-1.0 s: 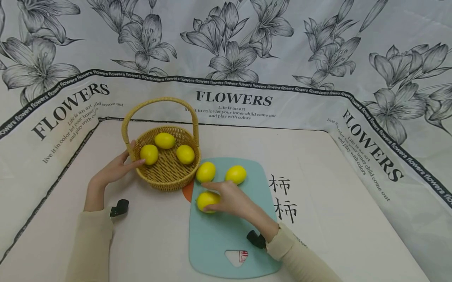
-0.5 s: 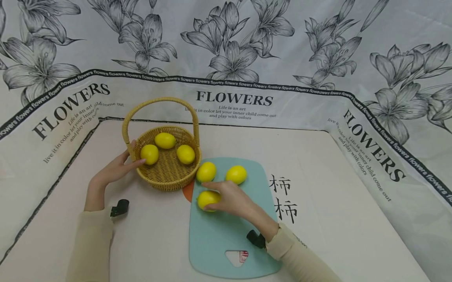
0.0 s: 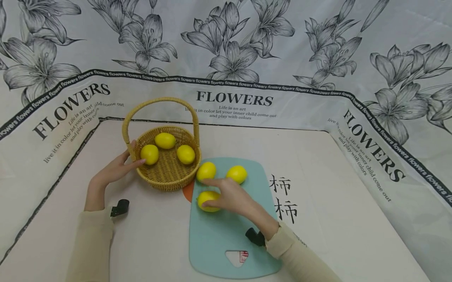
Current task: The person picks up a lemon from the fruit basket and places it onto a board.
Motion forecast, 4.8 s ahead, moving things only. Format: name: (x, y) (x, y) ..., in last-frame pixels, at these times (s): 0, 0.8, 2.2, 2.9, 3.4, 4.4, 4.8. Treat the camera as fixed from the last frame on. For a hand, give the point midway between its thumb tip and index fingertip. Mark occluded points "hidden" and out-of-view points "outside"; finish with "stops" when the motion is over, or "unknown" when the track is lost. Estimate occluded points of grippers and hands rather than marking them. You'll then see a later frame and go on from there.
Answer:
right hand: (209, 193) (199, 177) (187, 147) (184, 147) (186, 148) (187, 152) (187, 151)

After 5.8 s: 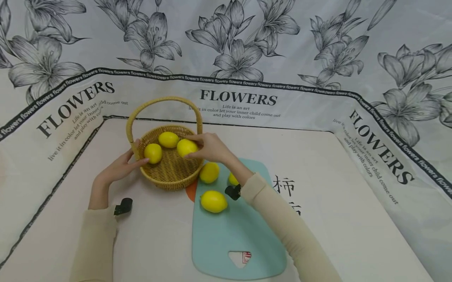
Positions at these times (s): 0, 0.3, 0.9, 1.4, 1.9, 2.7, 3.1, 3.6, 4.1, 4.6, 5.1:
yellow lemon: (187, 148) (190, 152) (203, 159) (215, 168) (232, 180) (244, 195) (244, 198) (244, 200) (239, 202) (236, 204) (236, 204)
right hand: (192, 147) (195, 150) (209, 157) (222, 166) (240, 178) (251, 192) (250, 195) (251, 198) (249, 198) (249, 197) (246, 190)

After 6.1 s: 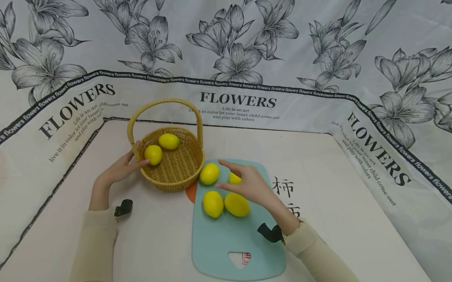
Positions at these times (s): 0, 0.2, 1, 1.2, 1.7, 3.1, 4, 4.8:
right hand: (225, 173) (218, 169) (190, 155) (184, 153) (170, 147) (154, 136) (154, 148) (155, 151)

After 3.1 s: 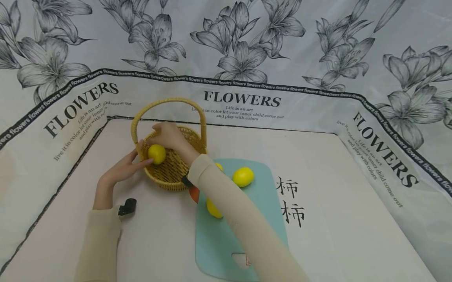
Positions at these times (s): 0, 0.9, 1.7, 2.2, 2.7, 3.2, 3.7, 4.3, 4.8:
yellow lemon: (157, 154) (156, 154) (156, 152) (155, 150) (154, 144) (163, 140) (169, 142) (187, 151) (206, 174)
right hand: (158, 135) (157, 147) (159, 151) (159, 149) (158, 144) (168, 138) (174, 139) (192, 149) (210, 172)

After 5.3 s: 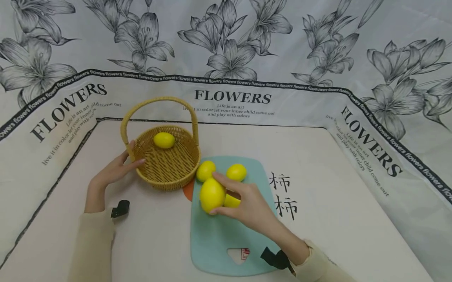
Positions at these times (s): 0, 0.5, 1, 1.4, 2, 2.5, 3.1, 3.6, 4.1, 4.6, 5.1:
yellow lemon: (213, 196) (221, 218) (220, 229) stops
right hand: (219, 192) (226, 214) (225, 227) (224, 227) (224, 226) (225, 227) (226, 228) (223, 221) (220, 200) (214, 181) (201, 156)

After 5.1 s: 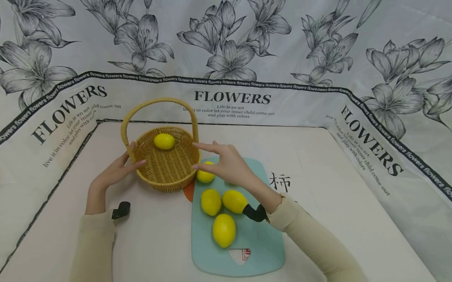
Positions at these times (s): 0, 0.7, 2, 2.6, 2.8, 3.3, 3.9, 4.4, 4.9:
right hand: (201, 156) (169, 135) (160, 127) (161, 128) (162, 132) (167, 137) (168, 139) (165, 136) (161, 137)

